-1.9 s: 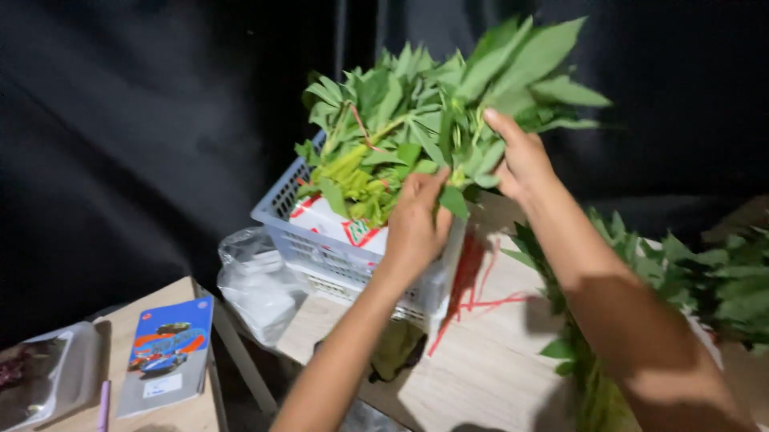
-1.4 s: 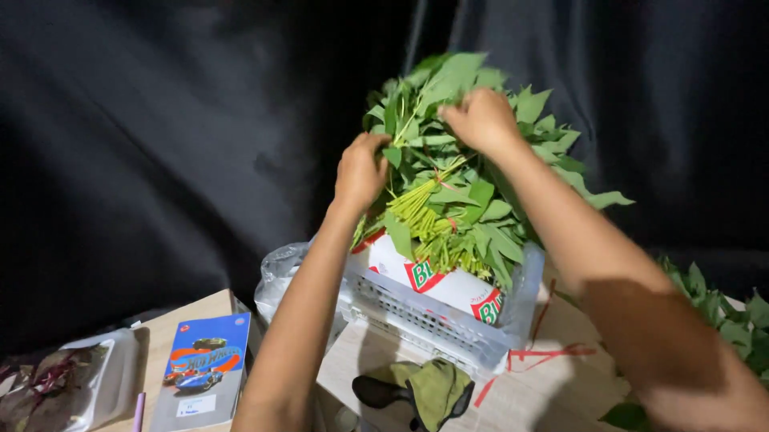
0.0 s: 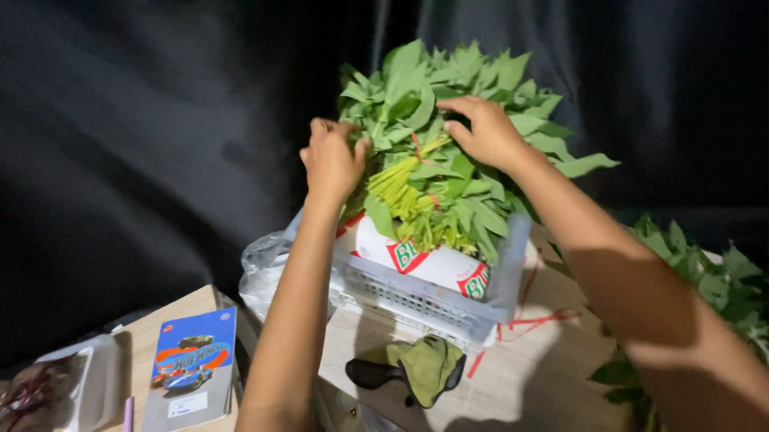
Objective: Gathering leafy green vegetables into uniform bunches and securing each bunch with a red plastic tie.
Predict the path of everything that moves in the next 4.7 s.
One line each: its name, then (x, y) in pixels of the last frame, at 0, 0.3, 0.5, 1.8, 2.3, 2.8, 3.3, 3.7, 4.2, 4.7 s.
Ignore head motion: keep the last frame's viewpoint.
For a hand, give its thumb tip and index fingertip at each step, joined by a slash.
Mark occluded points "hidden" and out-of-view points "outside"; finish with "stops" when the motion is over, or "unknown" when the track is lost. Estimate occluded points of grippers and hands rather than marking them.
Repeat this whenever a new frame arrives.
loose bundle of leafy stalks: (673, 300) (673, 300) (673, 300) (732, 376) (735, 348) (693, 327) (695, 314) stops
thin green stalk: hidden hidden hidden (678, 430) outside outside outside hidden hidden hidden
left hand: (364, 144)/(357, 132) (507, 167)/(504, 142) (594, 232)/(594, 212) outside/(640, 414) (673, 401)/(663, 389) (639, 385)/(624, 368) (634, 385)/(607, 371) (644, 372)/(628, 370) (653, 378)/(656, 367) (663, 396)/(660, 381)
right hand: (450, 124)/(436, 105) (528, 137)/(518, 134) (584, 185)/(574, 179) (686, 423)/(691, 431) (734, 412)/(726, 410) outside outside outside outside (694, 382)/(690, 381)

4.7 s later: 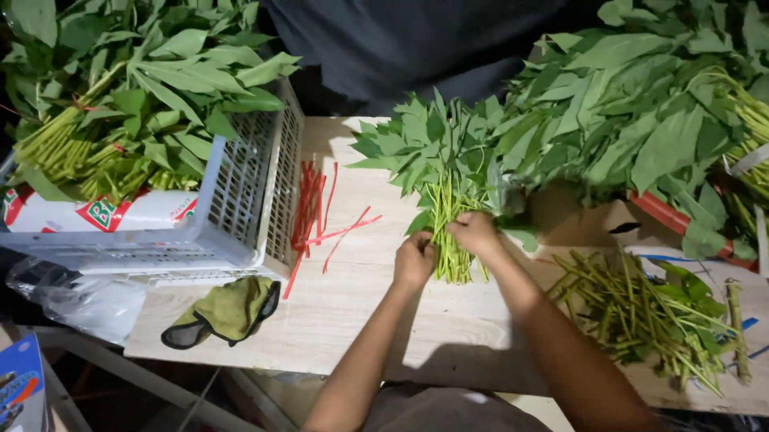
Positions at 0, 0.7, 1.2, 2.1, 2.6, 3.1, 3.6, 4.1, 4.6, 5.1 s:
handful of plucked green leaves: hidden hidden hidden (367, 189) (393, 270) (337, 225) (401, 246) (366, 241) (387, 235) (398, 242)
green stalk: (454, 216) (454, 152) (422, 171) (428, 184) (427, 190) (442, 192) (450, 192) (513, 220) hidden hidden
left hand: (435, 249)/(436, 238) (396, 201)/(398, 191) (419, 208)/(420, 205) (420, 193)/(424, 185) (405, 176)/(410, 183) (419, 176)/(425, 168) (399, 169)/(407, 166) (360, 148)/(363, 157) (400, 148)/(406, 153) (403, 157)/(412, 152)
right hand: (450, 229)/(456, 229) (458, 146)/(459, 148) (418, 170)/(419, 174) (431, 193)/(431, 190) (428, 192)/(423, 190) (443, 190)/(430, 191) (448, 187)/(439, 187) (506, 217)/(501, 216) (617, 280)/(619, 281) (571, 250)/(567, 252)

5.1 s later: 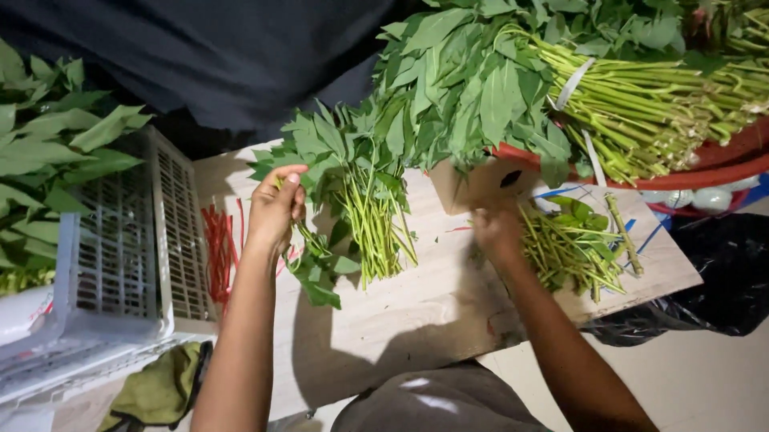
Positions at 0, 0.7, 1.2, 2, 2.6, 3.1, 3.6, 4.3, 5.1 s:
handful of plucked green leaves: (317, 258) (300, 279) (323, 279) (389, 252) (330, 238) (340, 257) (315, 275) (314, 276) (289, 214)
green stalk: hidden (355, 250) (382, 140) (380, 161) (494, 213) hidden hidden hidden hidden
green stalk: hidden hidden hidden hidden hidden hidden (398, 238) (403, 179) (383, 115)
left hand: (295, 174)/(302, 167) (264, 195)/(274, 203) (332, 194)/(331, 190) (365, 159)/(374, 168) (278, 130)/(313, 138) (280, 148)/(314, 158) (276, 186)/(271, 199) (313, 186)/(307, 195) (408, 156)/(394, 142)
right hand: (482, 213)/(481, 215) (351, 258)/(357, 254) (377, 152)/(375, 142) (383, 173)/(381, 173) (505, 233)/(491, 226) (522, 258)/(518, 240) (398, 238)/(396, 233) (407, 181)/(405, 182) (385, 125)/(381, 115)

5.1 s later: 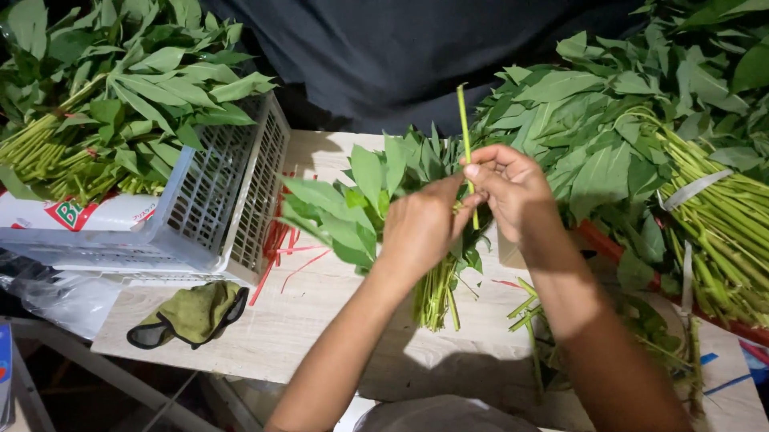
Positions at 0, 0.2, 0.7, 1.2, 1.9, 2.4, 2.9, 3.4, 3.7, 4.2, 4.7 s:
loose bundle of leafy stalks: (427, 186) (427, 186) (427, 186) (427, 186) (427, 186) (425, 211) (417, 191) stops
handful of plucked green leaves: (348, 216) (358, 235) (413, 249) (386, 238) (377, 260) (326, 278) (325, 276) (331, 274) (309, 225) (315, 232) (319, 220)
green stalk: (467, 156) (458, 150) (487, 164) (556, 309) hidden hidden hidden hidden hidden hidden hidden
green stalk: hidden hidden hidden hidden hidden hidden (447, 252) (447, 187) (430, 175) (422, 178) (419, 185)
left hand: (476, 203)/(469, 184) (462, 209)/(452, 207) (400, 154)/(418, 164) (338, 127)/(361, 135) (355, 148)/(351, 178) (297, 177)/(298, 206) (303, 169)/(304, 197) (327, 175)/(328, 195) (410, 206)/(416, 185) (416, 217)/(417, 203) (408, 202)/(412, 171)
right hand: (466, 166)/(466, 156) (457, 173)/(455, 164) (488, 176)/(487, 167) (570, 318)/(558, 314) (550, 288)/(549, 283) (416, 290)/(440, 262) (449, 247)/(446, 246) (450, 200)/(452, 196) (436, 193)/(432, 184) (427, 190)/(428, 181) (425, 193)/(417, 189)

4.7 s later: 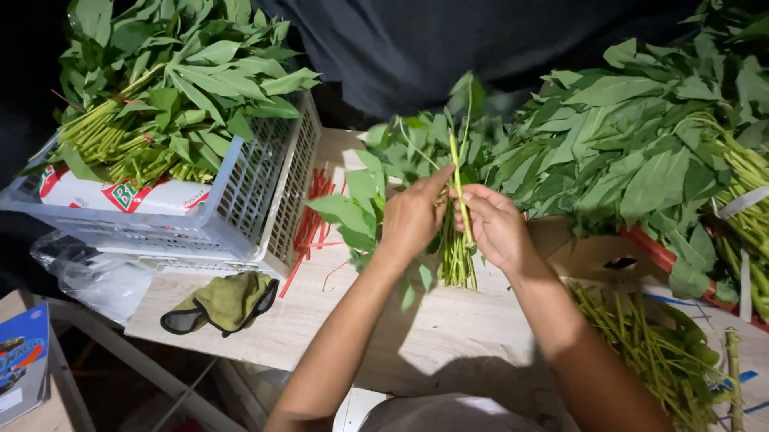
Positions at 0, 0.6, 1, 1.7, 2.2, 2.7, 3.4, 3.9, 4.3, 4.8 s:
handful of plucked green leaves: (358, 216) (402, 285) (347, 213) (413, 256) (439, 266) (410, 269) (365, 280) (367, 295) (354, 208) (349, 228)
green stalk: (459, 186) (451, 183) (454, 182) (502, 226) hidden hidden hidden hidden hidden hidden
thick green stalk: hidden hidden hidden hidden hidden hidden (464, 250) (475, 188) (461, 184) (449, 183)
left hand: (447, 202)/(453, 172) (455, 208)/(449, 209) (442, 190)/(437, 171) (401, 159)/(409, 179) (425, 150)/(440, 166) (395, 152)/(410, 167) (363, 185)/(367, 180) (440, 223)/(445, 223) (449, 215)/(453, 202) (457, 229)/(450, 235)
right hand: (465, 194)/(457, 189) (461, 205)/(465, 200) (464, 206)/(470, 199) (521, 252)/(523, 243) (637, 339)/(642, 331) (556, 294)/(560, 286) (456, 259)/(460, 256) (481, 224)/(468, 202) (470, 231)/(467, 203) (462, 227)/(462, 203)

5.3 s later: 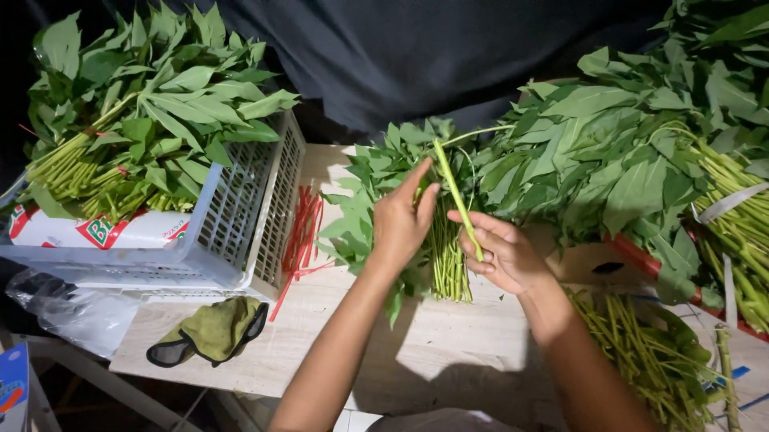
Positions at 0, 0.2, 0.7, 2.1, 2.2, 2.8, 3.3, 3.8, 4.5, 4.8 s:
handful of plucked green leaves: (361, 240) (357, 232) (371, 255) (267, 319) (274, 314) (308, 331) (371, 293) (436, 266) (492, 295) (494, 314)
thick green stalk: (458, 200) (457, 204) (475, 192) (409, 263) (403, 261) (405, 208) (419, 212) (592, 301) hidden hidden
left hand: (437, 187)/(432, 163) (445, 185)/(442, 173) (414, 174)/(419, 169) (149, 226)/(181, 228) (205, 212)/(221, 221) (295, 214)/(303, 227) (377, 175)/(389, 179) (421, 155)/(434, 130) (436, 159)/(466, 181) (468, 177)/(480, 220)
right hand: (473, 233)/(452, 214) (471, 239)/(449, 219) (467, 230)/(464, 208) (423, 267)/(428, 271) (428, 269)/(417, 269) (409, 236)/(411, 244) (416, 241)/(422, 216) (609, 321)/(607, 311) (613, 321)/(611, 308) (491, 275)/(505, 226)

